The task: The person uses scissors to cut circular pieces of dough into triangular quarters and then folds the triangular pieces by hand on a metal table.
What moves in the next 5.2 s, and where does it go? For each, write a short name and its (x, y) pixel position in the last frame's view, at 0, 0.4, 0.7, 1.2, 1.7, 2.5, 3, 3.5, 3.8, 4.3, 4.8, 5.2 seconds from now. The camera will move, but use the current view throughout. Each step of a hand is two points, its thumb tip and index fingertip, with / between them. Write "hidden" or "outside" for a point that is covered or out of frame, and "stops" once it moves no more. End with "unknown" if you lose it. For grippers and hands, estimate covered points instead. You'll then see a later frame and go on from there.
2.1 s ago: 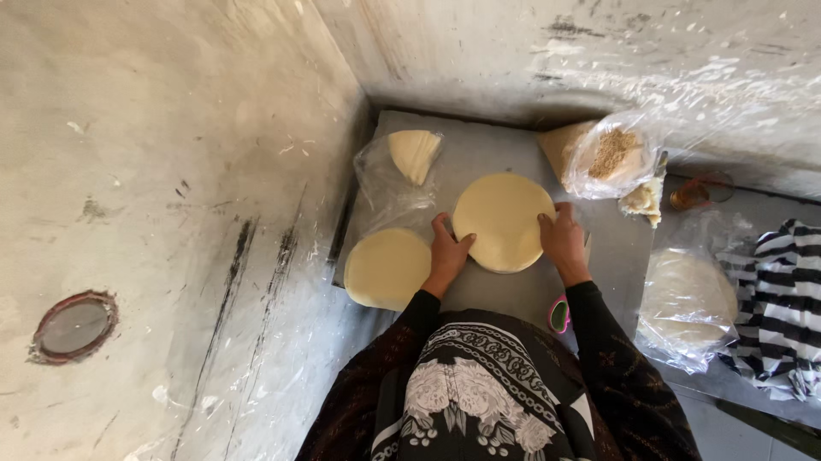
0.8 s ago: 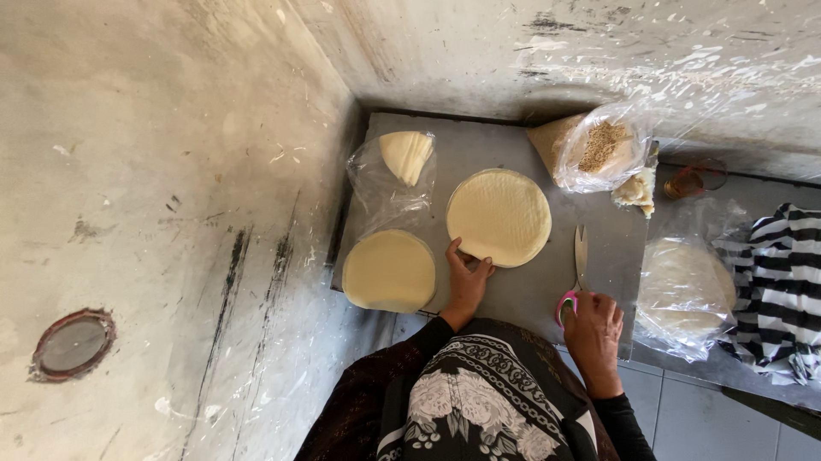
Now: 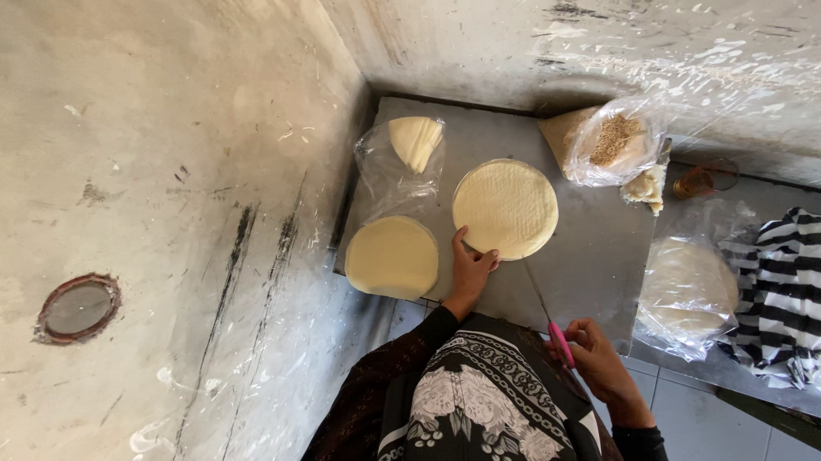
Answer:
pink-handled scissors: (549, 323) (545, 327) (532, 310) (513, 290) (513, 288) (515, 280) (516, 281) (515, 282) (514, 284) (516, 281) (512, 270) (512, 271)
left hand: (493, 252)/(467, 229) (495, 250)/(471, 232) (497, 249)/(473, 230) (497, 249)/(475, 231) (498, 249)/(475, 230) (499, 247)/(475, 229) (494, 263)/(485, 241) (496, 256)/(497, 236) (496, 252)/(497, 224) (492, 250)/(497, 225) (496, 254)/(498, 225) (491, 243)/(497, 216)
right hand: (563, 343)/(566, 332) (542, 340)/(536, 325) (529, 323)/(521, 313) (506, 303)/(502, 298) (506, 296)/(500, 298) (503, 286)/(505, 291) (504, 287)/(505, 295) (503, 289)/(505, 295) (501, 290)/(506, 298) (505, 285)/(504, 293) (500, 275)/(500, 282) (499, 278)/(501, 286)

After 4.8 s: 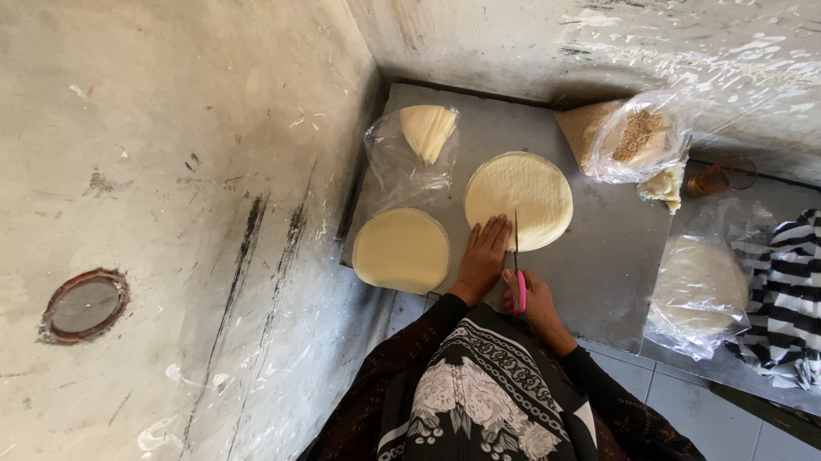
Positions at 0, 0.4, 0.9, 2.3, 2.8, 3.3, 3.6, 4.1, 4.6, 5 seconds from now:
pink-handled scissors: (517, 268) (517, 269) (515, 253) (517, 241) (519, 233) (517, 229) (517, 230) (517, 219) stops
left hand: (503, 251)/(507, 222) (499, 240)/(506, 213) (503, 241)/(505, 213) (505, 241)/(506, 214) (509, 250)/(507, 213) (508, 248)/(507, 213) (506, 245)/(508, 213) (503, 245)/(506, 213) (489, 183)/(483, 169) (506, 170)/(483, 156)
right hand: (507, 273)/(505, 280) (506, 275)/(507, 284) (505, 257)/(504, 265) (505, 246)/(506, 255) (507, 236)/(508, 246) (504, 230)/(507, 243) (504, 231)/(507, 244) (507, 219)/(511, 236) stops

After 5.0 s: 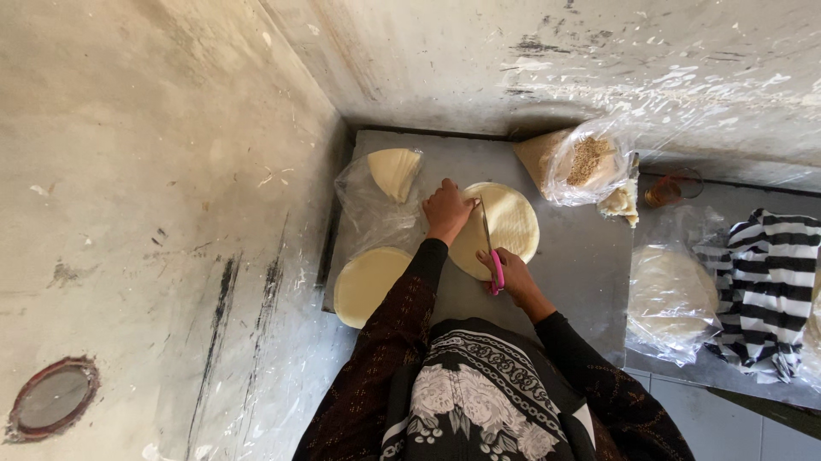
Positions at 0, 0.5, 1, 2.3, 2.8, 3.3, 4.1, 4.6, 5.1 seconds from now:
pink-handled scissors: (491, 248) (492, 248) (492, 249) (496, 245) (496, 243) (496, 243) (492, 231) stops
left hand: (477, 200)/(454, 188) (478, 195)/(464, 192) (478, 207)/(468, 202) (479, 204)/(471, 198) (482, 206)/(474, 199) (482, 200)/(474, 203) (479, 193)/(476, 197) stops
right hand: (479, 251)/(483, 264) (480, 250)/(483, 263) (482, 250)/(485, 264) (486, 244)/(491, 263) (487, 242)/(489, 260) (485, 245)/(487, 258) (481, 231)/(482, 245) (479, 233)/(483, 245) (481, 226)/(482, 239)

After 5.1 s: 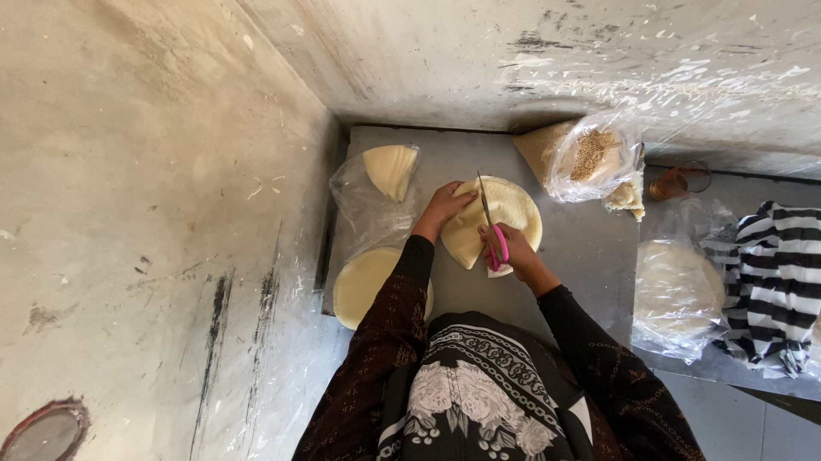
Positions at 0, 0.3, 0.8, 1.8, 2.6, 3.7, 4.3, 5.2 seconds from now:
pink-handled scissors: (491, 227) (491, 226) (500, 237) (586, 265) stops
stack of pale dough sheets: (496, 219) (497, 220) (512, 227) (512, 227) (512, 227) (512, 228) (514, 221) (500, 226)
half-circle stack of dough sheets: hidden hidden (468, 232) (480, 248) (402, 296) (400, 287) stops
left hand: (476, 193)/(473, 191) (476, 193)/(473, 191) (471, 190)/(468, 188) (469, 227)/(466, 217) (365, 272)/(359, 268) (499, 192)/(496, 172) (499, 224)/(498, 216) (503, 242)/(500, 219)
right hand: (481, 227)/(482, 240) (479, 229)/(484, 243) (492, 243)/(494, 251) (577, 295)/(600, 280) (575, 299)/(597, 278) (555, 302)/(575, 284) (521, 237)/(518, 223) (509, 202)/(521, 194)

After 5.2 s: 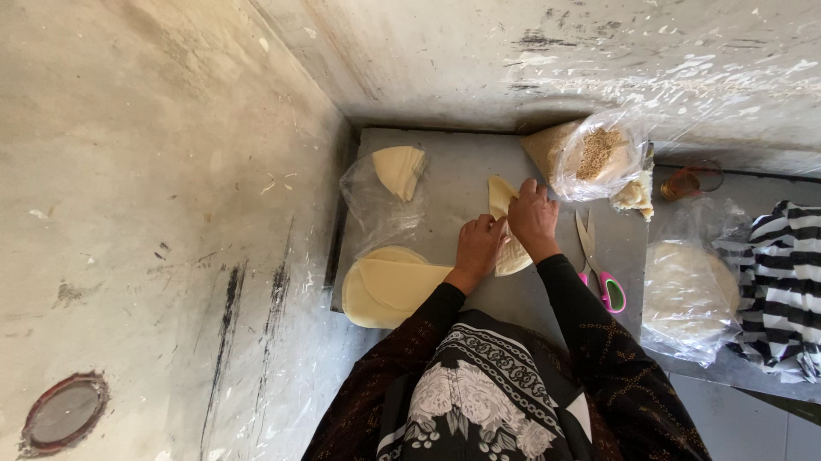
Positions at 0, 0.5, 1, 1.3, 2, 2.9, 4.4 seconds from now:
stack of pale dough sheets: (505, 224) (508, 224) (512, 220) (511, 222) (518, 225) (517, 228) (509, 245)
left hand: (508, 239)/(505, 216) (507, 239)/(506, 219) (502, 237)/(503, 219) (500, 214)/(500, 203) (511, 193)/(508, 174) (512, 191)/(517, 181) (474, 236)/(466, 231)
right hand: (514, 200)/(526, 192) (522, 197)/(517, 185) (507, 217)/(497, 199) (528, 215)/(521, 206) (556, 263)/(553, 257) (539, 257)/(539, 246) (537, 236)/(542, 225)

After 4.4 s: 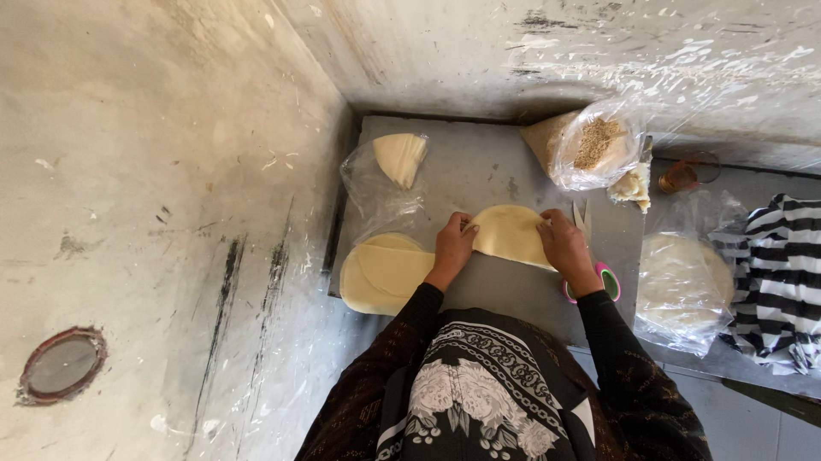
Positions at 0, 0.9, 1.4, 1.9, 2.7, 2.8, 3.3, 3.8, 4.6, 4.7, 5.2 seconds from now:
pink-handled scissors: (586, 247) (587, 260) (598, 282) (548, 319) (520, 299) (518, 298) (518, 291) stops
left hand: (476, 226)/(469, 220) (471, 238)/(453, 223) (480, 244)/(452, 228) (489, 250)/(460, 233) (493, 247)/(465, 235) (493, 247)/(463, 233) (493, 248)/(462, 232) (495, 247)/(454, 232) stops
right hand: (539, 225)/(544, 215) (575, 291)/(598, 278) (596, 311)/(595, 300) (549, 343)/(545, 321) (519, 308)/(509, 305) (518, 308)/(508, 305) (515, 301)/(508, 299) (517, 296)/(509, 295) (514, 293)/(513, 295) stops

